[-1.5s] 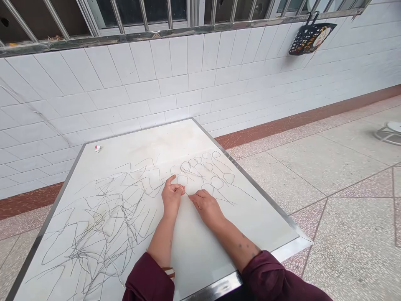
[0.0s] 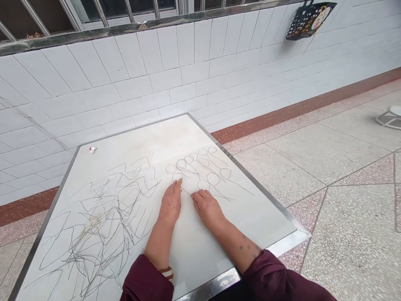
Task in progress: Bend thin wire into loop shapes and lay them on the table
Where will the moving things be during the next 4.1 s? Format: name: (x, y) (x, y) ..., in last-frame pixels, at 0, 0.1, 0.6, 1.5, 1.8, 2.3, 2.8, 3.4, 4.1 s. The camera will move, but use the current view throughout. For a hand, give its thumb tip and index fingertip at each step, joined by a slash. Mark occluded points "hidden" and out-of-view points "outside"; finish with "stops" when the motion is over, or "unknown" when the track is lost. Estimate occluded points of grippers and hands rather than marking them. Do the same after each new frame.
thin wire piece: hidden hidden hidden (148, 241) (148, 241) (146, 242) outside outside outside
left hand: (182, 192)/(182, 180) (182, 192)/(183, 180) (176, 190)/(180, 178) outside outside outside outside outside outside
right hand: (197, 199)/(193, 202) (196, 198)/(192, 201) (191, 194)/(189, 194) (160, 266)/(156, 261) (142, 258)/(139, 253) (144, 250)/(143, 251) outside outside outside

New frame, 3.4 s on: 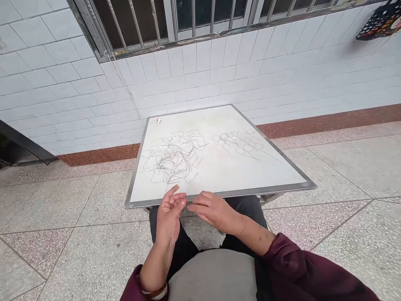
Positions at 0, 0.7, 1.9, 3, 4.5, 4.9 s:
thin wire piece: (187, 201) (191, 196) (192, 196) (193, 196) (193, 200) (192, 202)
left hand: (185, 199)/(176, 187) (192, 199)/(183, 188) (177, 195)/(179, 188) (194, 212)/(182, 186) (192, 206)/(188, 190) (192, 206)/(187, 187)
right hand: (196, 210)/(188, 212) (195, 207)/(192, 194) (203, 197)/(202, 199) (200, 202)/(197, 202) (194, 209)/(194, 213) (194, 209)/(195, 211)

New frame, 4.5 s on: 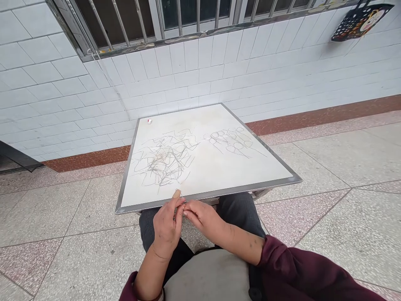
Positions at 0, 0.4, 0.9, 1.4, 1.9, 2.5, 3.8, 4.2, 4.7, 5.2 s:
thin wire piece: (184, 202) (184, 205) (184, 205) (185, 209) (184, 211) (182, 210) (187, 213) (194, 200) (191, 212) (194, 208)
left hand: (183, 209)/(178, 193) (183, 209)/(178, 190) (183, 209)/(185, 192) (185, 215)/(191, 196) (183, 215)/(188, 195) (181, 212)/(185, 194) (181, 215)/(187, 196) (172, 213)/(175, 190) (187, 216)/(195, 192) (190, 213)/(198, 189)
right hand: (186, 212)/(185, 216) (186, 211)/(187, 213) (186, 212)/(187, 212) (188, 212)/(186, 213) (186, 213)/(187, 215) (188, 214)/(184, 216) (201, 211)/(191, 214) (216, 196)/(208, 196) (191, 217)/(190, 215) (194, 209)/(193, 211)

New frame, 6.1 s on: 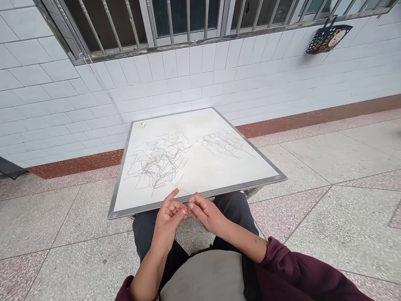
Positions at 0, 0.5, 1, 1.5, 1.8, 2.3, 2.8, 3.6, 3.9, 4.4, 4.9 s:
thin wire piece: (189, 208) (188, 210) (187, 211) (187, 213) (188, 215) (190, 219) (190, 219) (189, 217) stops
left hand: (185, 207)/(179, 190) (188, 212)/(184, 196) (190, 218)/(187, 202) (191, 221)/(189, 206) (192, 223)/(191, 208) (196, 227)/(195, 212) (189, 221)/(193, 214) (187, 220)/(186, 207) (183, 219)/(182, 206) (185, 218)/(184, 207) (190, 224)/(186, 209)
right hand: (190, 205)/(192, 209) (190, 210)/(191, 211) (193, 209)/(187, 206) (193, 209)/(188, 209) (195, 210)/(188, 209) (195, 209)/(187, 210) (191, 209)/(187, 208) (192, 208)/(188, 212) (192, 211)/(188, 214) (188, 212)/(186, 211) (188, 213)/(187, 214)

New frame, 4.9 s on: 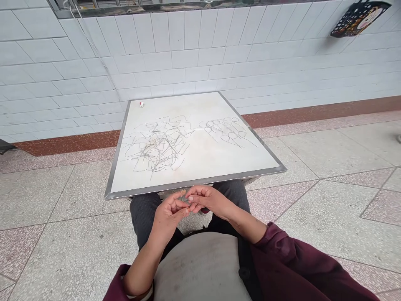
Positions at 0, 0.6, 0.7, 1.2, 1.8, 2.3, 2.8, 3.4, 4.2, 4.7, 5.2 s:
thin wire piece: (187, 201) (187, 200) (187, 200) (186, 201) (184, 203) (183, 203) (182, 201) (182, 201) (182, 196) (180, 196) (169, 195)
left hand: (190, 208)/(186, 193) (190, 206)/(185, 193) (190, 207)/(185, 192) (187, 204)/(184, 192) (184, 208)/(178, 188) (183, 210)/(179, 188) (182, 210)/(181, 191) (185, 206)/(181, 191) (184, 203)/(176, 187) (181, 201)/(171, 186) (168, 195)/(158, 185)
right hand: (189, 198)/(187, 198) (187, 197)/(189, 198) (187, 197)/(188, 197) (186, 198)/(187, 199) (187, 200)/(179, 197) (186, 203)/(184, 205) (185, 200)/(184, 205) (182, 194)/(175, 195) (185, 190)/(183, 193) (185, 194)/(182, 192) (183, 205)/(182, 209)

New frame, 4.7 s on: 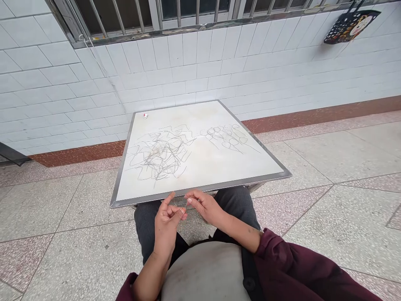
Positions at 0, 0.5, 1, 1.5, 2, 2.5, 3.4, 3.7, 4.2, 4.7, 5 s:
thin wire piece: (182, 203) (172, 203) (164, 205) (172, 202) (172, 204) (179, 201) (219, 148) (218, 146) (221, 148) stops
left hand: (183, 208)/(174, 193) (171, 203)/(162, 193) (154, 203)/(147, 195) (171, 204)/(161, 193) (173, 207)/(164, 196) (180, 201)/(171, 193) (222, 161)/(218, 157) (223, 169)/(222, 166) (219, 192)/(221, 187) (196, 214)/(200, 215) (191, 215)/(198, 217)
right hand: (188, 201)/(185, 200) (185, 213)/(185, 216) (196, 222)/(198, 228) (176, 209)/(175, 210) (180, 220)/(175, 216) (196, 210)/(198, 213) (230, 156)/(228, 158) (229, 151)/(227, 154) (239, 153)/(235, 155) (186, 182)/(183, 182) (177, 180)/(177, 179)

